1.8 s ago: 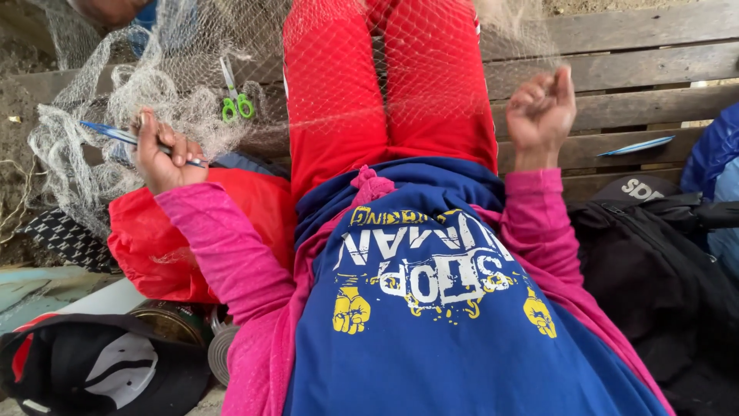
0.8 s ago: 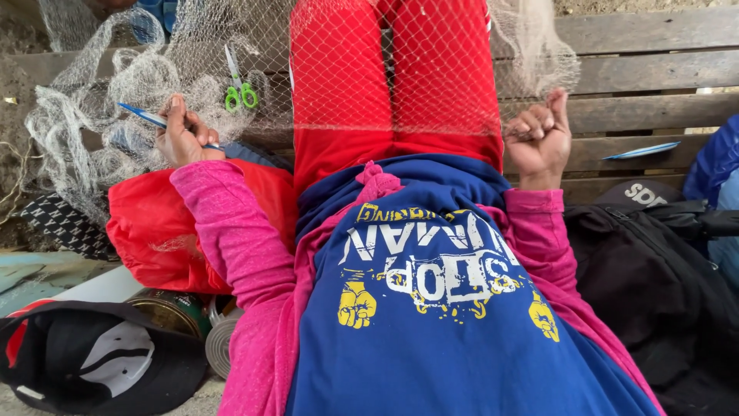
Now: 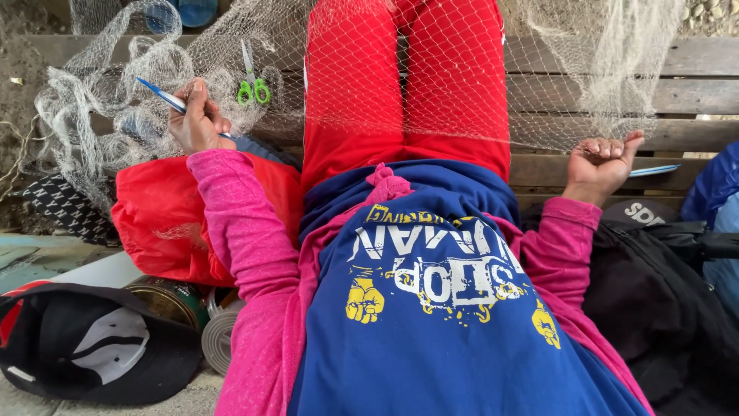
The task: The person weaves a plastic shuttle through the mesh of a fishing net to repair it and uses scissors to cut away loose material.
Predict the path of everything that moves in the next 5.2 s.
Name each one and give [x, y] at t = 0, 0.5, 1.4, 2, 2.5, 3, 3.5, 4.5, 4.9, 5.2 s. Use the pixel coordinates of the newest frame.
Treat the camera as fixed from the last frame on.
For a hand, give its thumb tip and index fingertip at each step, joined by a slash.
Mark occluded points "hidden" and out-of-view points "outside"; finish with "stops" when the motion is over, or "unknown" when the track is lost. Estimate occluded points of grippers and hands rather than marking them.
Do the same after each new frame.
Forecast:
white mesh fishing net: [398, 69] [407, 55] [359, 62] [319, 66] [349, 52] [351, 57] [378, 60] [376, 68] [374, 63] [425, 66]
blue plastic netting shuttle: [185, 109] [223, 71] [73, 157] [101, 141] [101, 146] [95, 144] [115, 120] [131, 87] [145, 67] [188, 65]
left hand: [200, 82]/[200, 86] [256, 85]/[214, 55] [64, 138]/[70, 137] [91, 114]/[94, 103] [90, 118]/[97, 114] [83, 113]/[96, 122] [115, 92]/[115, 89] [137, 59]/[137, 69] [156, 38]/[159, 47] [214, 65]/[199, 60]
right hand: [642, 139]/[636, 135] [495, 104]/[492, 103] [704, 71]/[691, 84] [548, 127]/[496, 126] [621, 119]/[616, 118] [601, 123]/[611, 126] [658, 134]/[671, 112] [621, 120]/[617, 121] [587, 115]/[579, 116] [549, 116]/[538, 116]

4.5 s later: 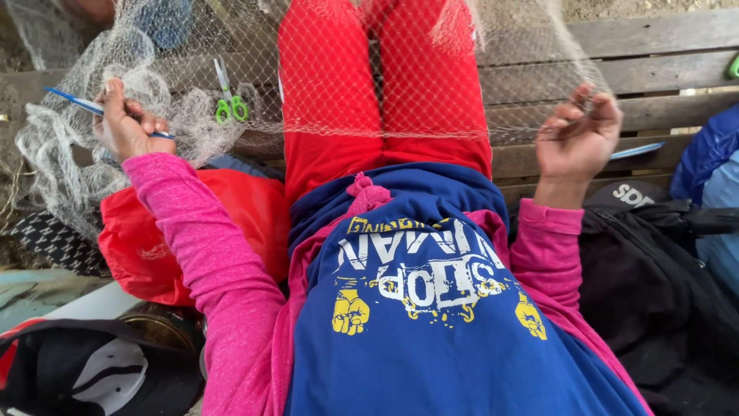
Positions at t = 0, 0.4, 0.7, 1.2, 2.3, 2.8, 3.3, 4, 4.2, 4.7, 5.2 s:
white mesh fishing net: [352, 69] [349, 65] [400, 63] [339, 52] [384, 57] [384, 60] [371, 73] [343, 55] [301, 61] [245, 44] [419, 29]
blue plastic netting shuttle: [110, 112] [122, 90] [164, 84] [289, 126] [210, 127] [203, 128] [214, 115] [310, 145] [209, 200] [6, 231] [153, 114]
left hand: [113, 83]/[114, 93] [130, 61]/[134, 70] [190, 82]/[174, 79] [321, 158]/[332, 155] [218, 112]/[220, 121] [205, 112]/[209, 120] [221, 99]/[224, 107] [307, 173]/[324, 143] [248, 224]/[237, 184] outside [161, 94]/[158, 95]
right hand: [604, 99]/[600, 100] [569, 97]/[561, 99] [530, 101]/[519, 102] [412, 106]/[373, 96] [570, 103]/[568, 97] [569, 98]/[569, 92] [547, 109]/[542, 103] [356, 137]/[352, 128] [376, 93]/[306, 93] outside [691, 136]/[688, 118]

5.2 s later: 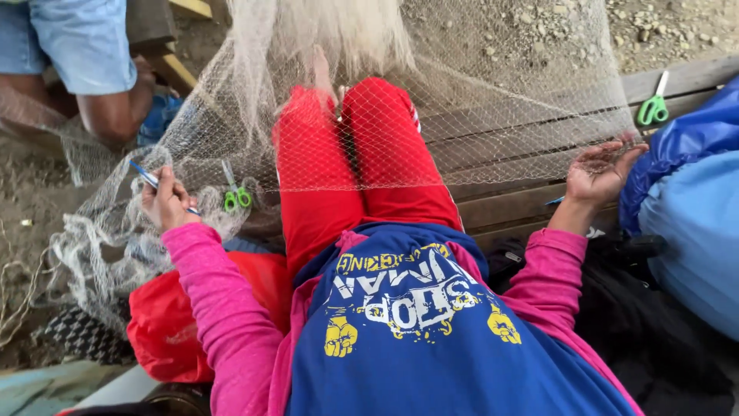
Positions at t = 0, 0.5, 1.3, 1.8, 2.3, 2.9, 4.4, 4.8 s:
white mesh fishing net: [387, 92] [413, 101] [411, 108] [404, 104] [391, 101] [395, 117] [390, 151] [377, 124]
blue plastic netting shuttle: [163, 187] [188, 181] [205, 185] [209, 189] [206, 187] [205, 182] [218, 172] [236, 207]
left hand: [170, 169]/[168, 171] [198, 165]/[196, 165] [215, 175]/[213, 173] [220, 181]/[217, 177] [219, 183]/[216, 179] [219, 179]/[214, 176] [231, 169]/[229, 165] [242, 205]/[228, 196]
right hand: [640, 151]/[634, 136] [663, 170]/[669, 172] [618, 170]/[620, 171] [596, 164]/[595, 163] [579, 152]/[579, 154] [594, 154]/[594, 158] [584, 153]/[586, 151] [416, 160]/[411, 157]

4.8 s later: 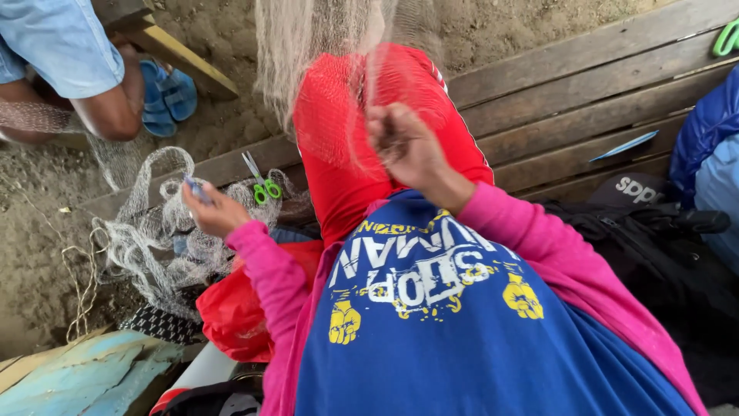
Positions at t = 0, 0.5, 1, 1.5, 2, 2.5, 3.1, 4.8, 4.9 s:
white mesh fishing net: [341, 69] [299, 75] [174, 135] [295, 78] [431, 74] [317, 58] [305, 21] [304, 43] [305, 53]
blue plastic netting shuttle: [199, 191] [238, 204] [155, 210] [84, 215] [164, 132] [143, 148] [46, 182] [16, 187] [13, 186]
left hand: [206, 187]/[187, 180] [264, 182]/[265, 182] [38, 381]/[71, 389] [79, 194]/[82, 192] [177, 117]/[183, 117] [160, 131]/[159, 136] [69, 168]/[59, 175] [32, 191]/[15, 192] [33, 188]/[10, 193]
right hand: [396, 111]/[389, 109] [308, 146]/[300, 143] [377, 13]/[369, 17] [622, 106]/[624, 101] outside [533, 130]/[487, 132] [615, 76]/[609, 78] [604, 65]/[601, 65] [611, 68]/[608, 67]

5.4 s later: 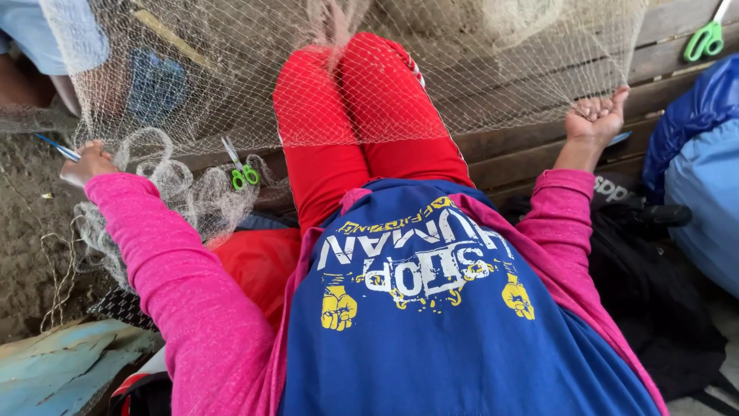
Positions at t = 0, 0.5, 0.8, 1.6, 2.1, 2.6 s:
white mesh fishing net: [352, 72] [365, 76] [360, 81] [406, 73] [448, 87] [411, 105]
blue plastic netting shuttle: [72, 155] [105, 143] [118, 138] [154, 139] [367, 136] [252, 112]
left hand: [100, 151]/[70, 161] [130, 134]/[119, 130] [139, 130]/[121, 135] [215, 111]/[201, 103] [390, 135]/[368, 100] [264, 106]/[230, 89]
right hand: [626, 90]/[624, 87] [631, 94]/[630, 89] [626, 97]/[603, 97] [551, 102]/[560, 100] [575, 134]/[582, 125] [544, 146]/[515, 116]

